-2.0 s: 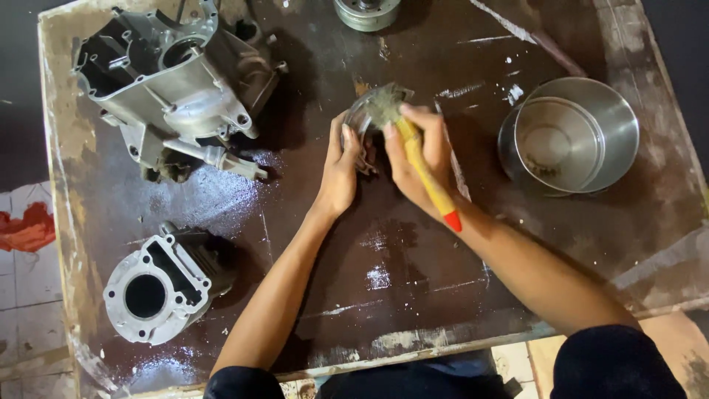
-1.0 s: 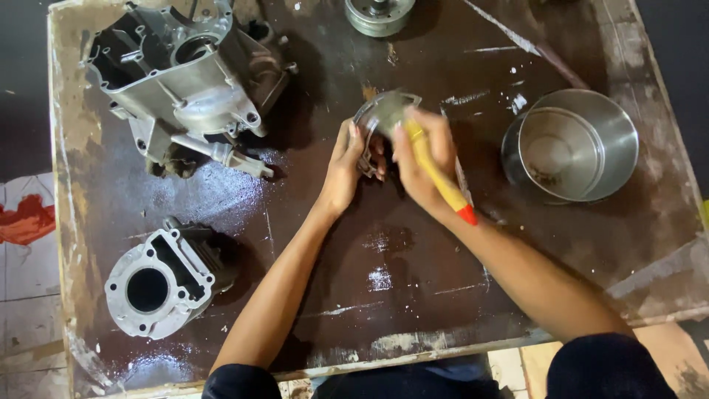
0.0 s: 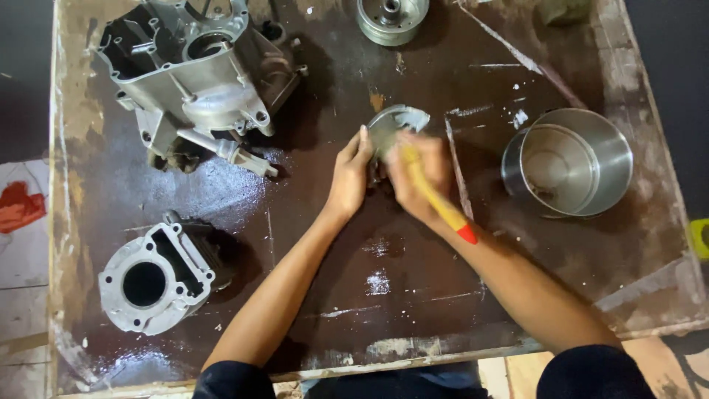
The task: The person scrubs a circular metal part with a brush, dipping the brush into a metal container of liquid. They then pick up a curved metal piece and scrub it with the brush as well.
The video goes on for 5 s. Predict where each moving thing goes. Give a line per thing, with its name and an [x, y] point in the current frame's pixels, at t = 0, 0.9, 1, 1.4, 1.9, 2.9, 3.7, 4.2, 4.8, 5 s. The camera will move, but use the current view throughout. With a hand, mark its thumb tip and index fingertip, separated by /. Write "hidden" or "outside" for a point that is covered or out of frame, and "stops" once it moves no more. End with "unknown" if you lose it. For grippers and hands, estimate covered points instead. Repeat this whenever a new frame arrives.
yellow paintbrush with red tip: [419, 181] [445, 164] [437, 177] [445, 165] [428, 180] [428, 174] [466, 164] [547, 153] [445, 154] [420, 163]
curved metal piece: [377, 133] [374, 144] [374, 142] [375, 139] [375, 142] [368, 135] [363, 147] [361, 150] [375, 144] [355, 132]
left hand: [362, 135]/[374, 138] [363, 133]/[383, 142] [365, 135]/[384, 141] [365, 132]/[375, 115] [365, 136]/[371, 116] [365, 144]/[371, 108] [369, 150]/[376, 136] [367, 142]/[380, 132] [362, 126]/[379, 131] [348, 123]/[360, 124]
right hand: [395, 152]/[407, 141] [414, 135]/[419, 121] [406, 153]/[409, 143] [416, 139]/[422, 122] [396, 157]/[402, 146] [395, 152]/[400, 141] [425, 158]/[430, 150] [530, 162]/[533, 155] [405, 137]/[410, 128] [382, 146]/[383, 139]

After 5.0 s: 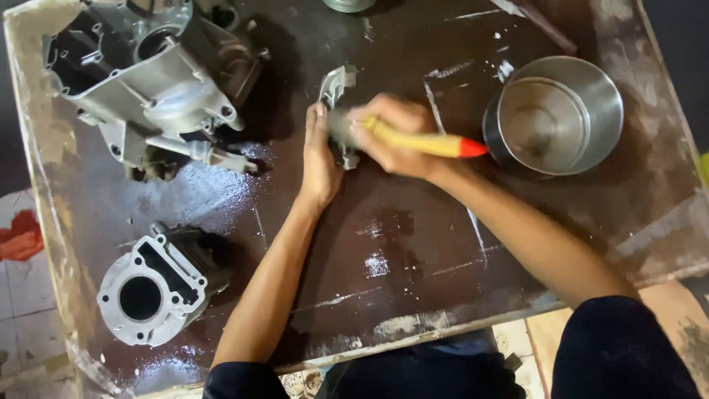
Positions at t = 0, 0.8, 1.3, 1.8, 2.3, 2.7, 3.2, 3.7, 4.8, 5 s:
yellow paintbrush with red tip: [401, 139] [423, 122] [412, 152] [416, 158] [415, 160] [415, 134] [414, 128] [412, 146] [415, 130] [410, 135]
curved metal piece: [331, 113] [340, 126] [345, 123] [344, 123] [349, 118] [352, 120] [351, 120] [344, 122] stops
left hand: [321, 105]/[336, 104] [341, 124]/[362, 121] [330, 112]/[355, 111] [327, 113]/[342, 115] [333, 117]/[342, 113] [331, 115]/[343, 108] [334, 111]/[345, 113] [312, 113]/[342, 109] [329, 108]/[347, 116] [326, 108]/[349, 109]
right hand: [357, 126]/[357, 118] [386, 99]/[385, 90] [370, 136]/[377, 130] [376, 137]/[379, 127] [373, 143]/[374, 135] [379, 111]/[385, 98] [378, 110]/[385, 91] [376, 126]/[375, 106] [378, 98]/[379, 81] [371, 119]/[369, 98]

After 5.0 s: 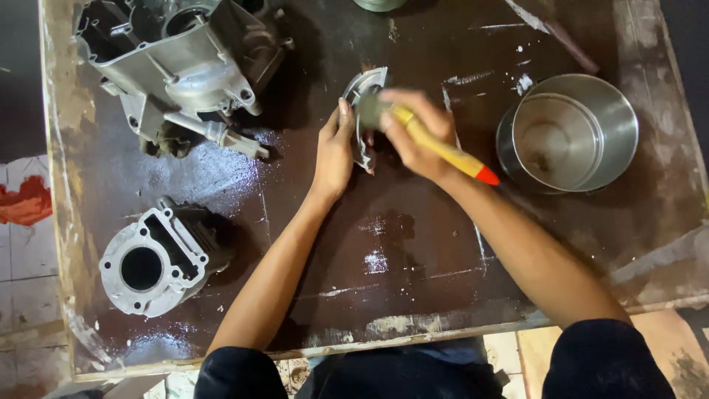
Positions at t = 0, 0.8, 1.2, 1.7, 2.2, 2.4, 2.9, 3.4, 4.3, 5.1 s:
yellow paintbrush with red tip: [423, 136] [431, 136] [414, 159] [412, 157] [418, 153] [433, 142] [432, 141] [432, 146] [433, 137] [436, 133]
left hand: [343, 101]/[365, 105] [343, 102]/[363, 103] [343, 103]/[363, 97] [344, 102]/[363, 85] stops
right hand: [387, 116]/[388, 95] [397, 108]/[402, 91] [374, 147]/[367, 130] [375, 137]/[371, 117] [379, 129]/[381, 108] [401, 111]/[403, 93] [402, 110]/[403, 92] [395, 125]/[393, 110] [397, 110]/[396, 92] [400, 107]/[397, 93]

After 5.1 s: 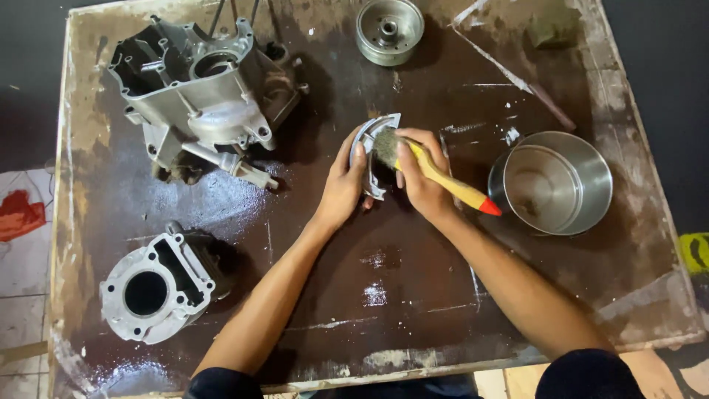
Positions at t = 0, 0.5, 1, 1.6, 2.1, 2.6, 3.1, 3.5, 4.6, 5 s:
yellow paintbrush with red tip: [432, 173] [431, 174] [427, 181] [438, 174] [429, 176] [427, 176] [414, 180] [424, 173] [426, 172] [417, 181]
left hand: [358, 144]/[367, 125] [360, 145]/[368, 126] [359, 146]/[367, 127] [364, 147]/[368, 126] [363, 147]/[367, 127] [368, 151]/[369, 127] [368, 150]/[367, 127] [371, 151]/[368, 126] [367, 149]/[368, 126] [365, 150]/[367, 127]
right hand: [400, 149]/[398, 136] [402, 148]/[407, 133] [393, 160]/[394, 148] [410, 146]/[412, 131] [399, 151]/[404, 135] [399, 155]/[398, 138] [387, 158]/[391, 139] [398, 146]/[409, 126] [397, 147]/[408, 129] [382, 166]/[386, 151]

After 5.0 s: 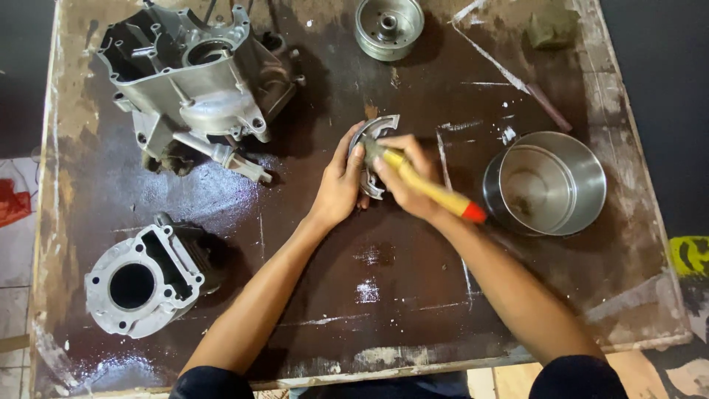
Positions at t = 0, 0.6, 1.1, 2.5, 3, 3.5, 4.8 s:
yellow paintbrush with red tip: [414, 180] [426, 174] [413, 183] [433, 158] [432, 163] [432, 163] [425, 182]
left hand: [362, 147]/[364, 125] [364, 148]/[363, 127] [349, 142]/[357, 127] [351, 146]/[372, 136] [353, 145]/[378, 139] [355, 148]/[379, 147] [350, 142]/[369, 135]
right hand: [380, 164]/[383, 149] [398, 148]/[405, 131] [379, 165]/[380, 152] [401, 145]/[392, 143] [399, 144]/[391, 139] [396, 146]/[394, 139] [379, 180]/[380, 167]

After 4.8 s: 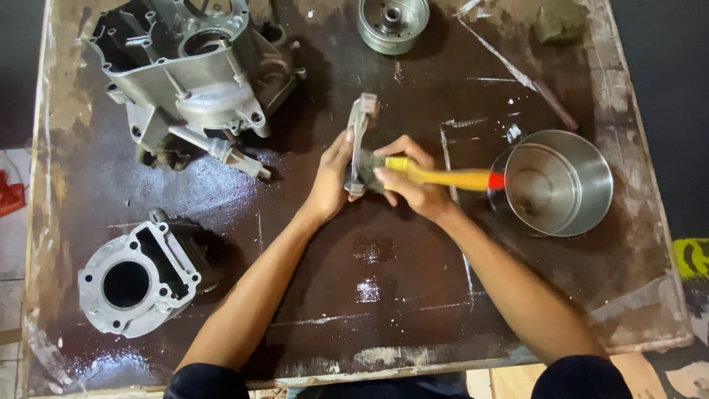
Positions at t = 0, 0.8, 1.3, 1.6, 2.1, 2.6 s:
yellow paintbrush with red tip: [428, 176] [433, 168] [431, 166] [429, 156] [429, 157] [427, 162]
left hand: [352, 135]/[371, 128] [361, 131]/[360, 127] [364, 138]/[359, 135] [353, 130]/[352, 126] [348, 127]/[348, 123] [352, 128]/[353, 125]
right hand: [381, 174]/[381, 161] [397, 149]/[405, 142] [397, 154]/[404, 142] [401, 141]/[415, 120] [408, 141]/[419, 132] [404, 144]/[415, 136]

